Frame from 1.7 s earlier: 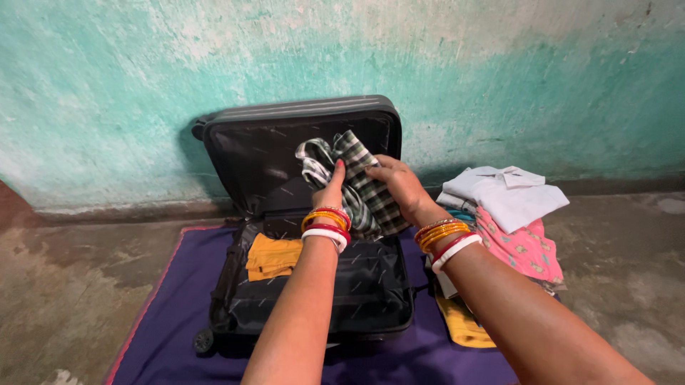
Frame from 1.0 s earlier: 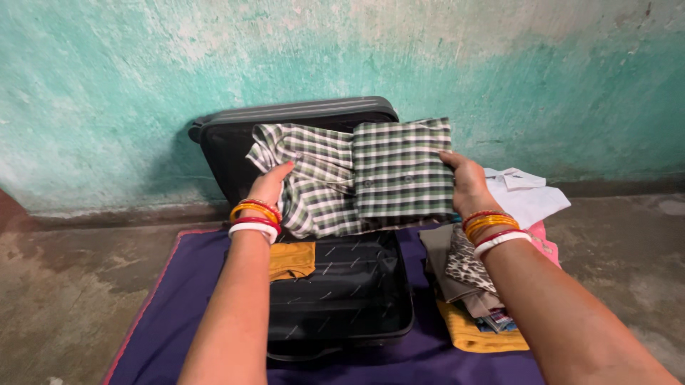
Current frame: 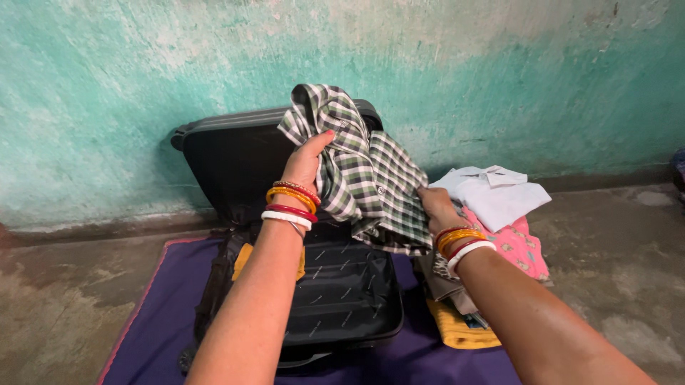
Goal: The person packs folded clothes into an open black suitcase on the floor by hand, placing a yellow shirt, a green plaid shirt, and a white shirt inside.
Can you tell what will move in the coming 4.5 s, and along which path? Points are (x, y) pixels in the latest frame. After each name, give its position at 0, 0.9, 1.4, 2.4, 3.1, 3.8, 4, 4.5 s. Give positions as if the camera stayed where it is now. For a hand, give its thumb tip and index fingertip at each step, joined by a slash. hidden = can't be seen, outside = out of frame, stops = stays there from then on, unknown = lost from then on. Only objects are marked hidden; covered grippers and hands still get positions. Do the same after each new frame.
green plaid shirt: (364, 180) (359, 161) (353, 170) (373, 194) (447, 212) (462, 226) (459, 225) (463, 236)
left hand: (329, 132)/(338, 132) (334, 130)/(346, 126) (326, 129)/(337, 127) (289, 158)/(286, 168) (368, 167)/(358, 179) (384, 186)/(373, 194) (382, 192)/(373, 196) (383, 205)/(353, 203)
right hand: (418, 187)/(413, 194) (402, 153)/(366, 166) (392, 179)/(376, 183) (481, 174)/(467, 176) (562, 196)/(542, 199) (572, 213)/(558, 217) (569, 207)/(550, 210) (569, 224)/(559, 229)

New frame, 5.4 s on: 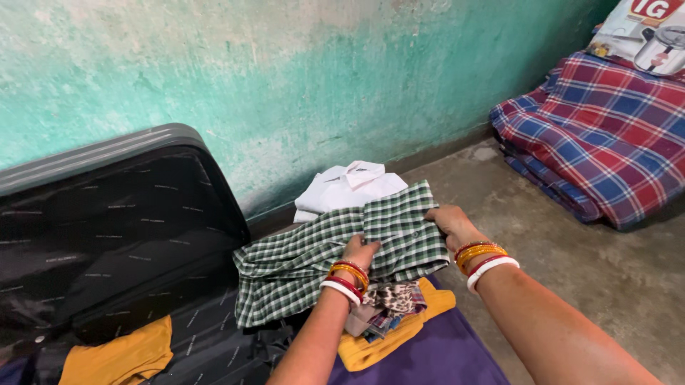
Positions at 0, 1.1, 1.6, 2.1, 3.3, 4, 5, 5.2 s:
green plaid shirt: (337, 252) (339, 249) (347, 251) (360, 247) (359, 250) (339, 254) (324, 259) (326, 258)
left hand: (377, 241)/(365, 237) (380, 209)/(380, 207) (399, 186)/(422, 188) (390, 196)/(412, 200) (368, 218)/(383, 211) (368, 223)/(383, 219) (359, 228)/(353, 220) (374, 229)/(373, 215)
right hand: (425, 214)/(423, 215) (420, 212)/(446, 190) (414, 177)/(409, 192) (457, 204)/(449, 186) (462, 219)/(453, 199) (429, 220)/(425, 205) (377, 223)/(393, 221) (384, 214)/(381, 223)

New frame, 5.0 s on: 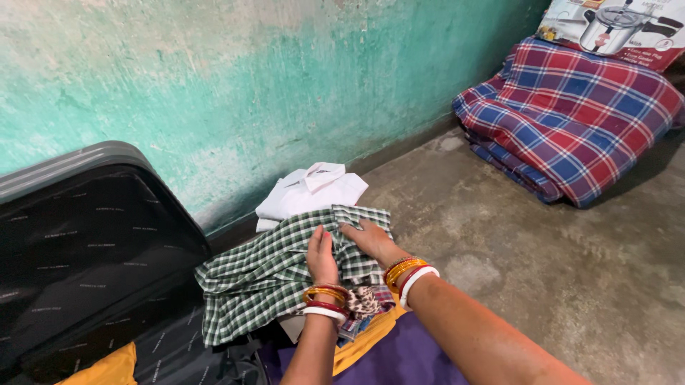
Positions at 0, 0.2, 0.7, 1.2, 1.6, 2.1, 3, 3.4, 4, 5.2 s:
green plaid shirt: (293, 267) (293, 267) (298, 268) (298, 268) (299, 266) (301, 260) (296, 252) (297, 245) (291, 254) (287, 266)
left hand: (326, 232)/(321, 224) (338, 232)/(337, 218) (351, 255)/(346, 240) (343, 254)/(341, 241) (348, 254)/(340, 239) (351, 258)/(342, 238) (331, 248)/(336, 237) (336, 240)/(341, 226) (280, 250)/(286, 242) (271, 259)/(284, 264)
right hand: (342, 225)/(361, 221) (348, 217)/(349, 224) (388, 220)/(389, 225) (388, 244)/(392, 254) (388, 236)/(390, 241) (379, 222)/(377, 219) (366, 198)/(365, 197) (370, 180)/(370, 177) (329, 201)/(338, 189) (291, 245)/(297, 229)

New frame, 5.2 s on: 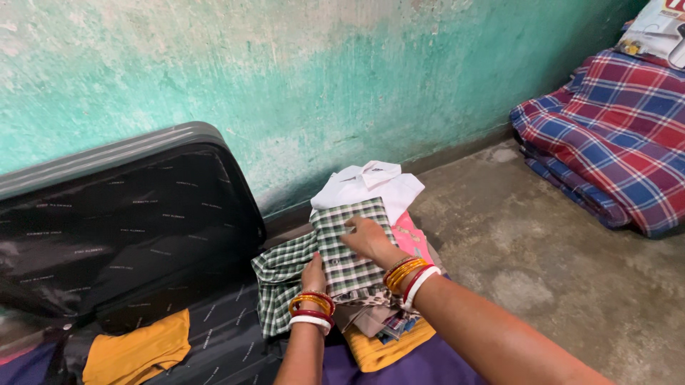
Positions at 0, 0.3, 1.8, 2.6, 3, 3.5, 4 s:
green plaid shirt: (332, 259) (334, 256) (310, 226) (379, 239) (379, 241) (363, 236) (356, 247)
left hand: (315, 250)/(325, 257) (326, 262)/(319, 261) (285, 249)/(289, 250) (383, 255)/(379, 251) (386, 249)/(374, 240) (370, 242)/(372, 243) (339, 217)/(352, 225)
right hand: (343, 238)/(348, 224) (383, 225)/(397, 210) (325, 209)/(318, 193) (444, 215)/(441, 215) (441, 221)/(441, 217) (398, 206)/(404, 199) (351, 221)/(370, 200)

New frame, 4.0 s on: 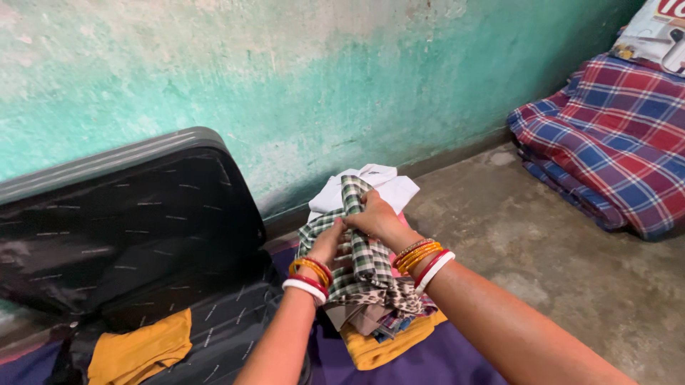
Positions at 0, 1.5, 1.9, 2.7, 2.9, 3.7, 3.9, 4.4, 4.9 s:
green plaid shirt: (353, 248) (331, 252) (332, 260) (325, 259) (315, 252) (370, 228) (373, 242) (366, 238) (363, 242)
left hand: (337, 219)/(349, 227) (303, 252)/(302, 248) (302, 267)/(295, 268) (301, 263)/(297, 272) (293, 256)/(298, 263) (342, 235)/(318, 214) (343, 250)/(304, 235) (361, 250)/(350, 219) (360, 254)/(345, 228)
right hand: (348, 222)/(366, 201) (358, 246)/(370, 253) (352, 251)/(369, 241) (329, 245)/(326, 243) (320, 237)/(314, 231) (404, 215)/(394, 222) (403, 230)/(402, 231) (366, 242)/(370, 213) (363, 248)/(364, 222)

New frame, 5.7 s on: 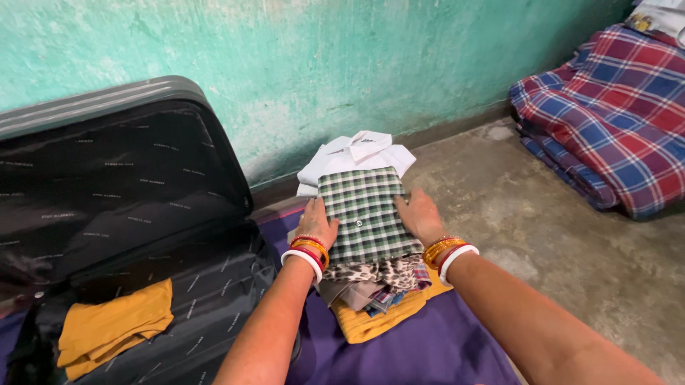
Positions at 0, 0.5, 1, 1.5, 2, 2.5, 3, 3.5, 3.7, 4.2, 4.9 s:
green plaid shirt: (365, 215) (359, 215) (350, 210) (321, 196) (198, 200) (148, 240) (125, 257) (130, 277) (128, 280) (117, 261) (125, 251)
left hand: (336, 220)/(319, 197) (342, 226)/(325, 200) (337, 209)/(317, 203) (287, 186)/(298, 207) (188, 199)/(236, 198) (122, 239)/(154, 220) (75, 275)/(110, 248) outside/(69, 274) (25, 282)/(70, 282) (33, 276)/(50, 259) (63, 274)/(54, 244)
right hand: (396, 198)/(410, 195) (382, 208)/(387, 211) (359, 204)/(356, 201) (333, 193)/(328, 175) (257, 230)/(214, 188) (158, 232)/(155, 200) (146, 210)/(181, 188) (152, 254)/(173, 216) (152, 255)/(171, 213) (154, 222)/(163, 212) (170, 225)/(217, 208)

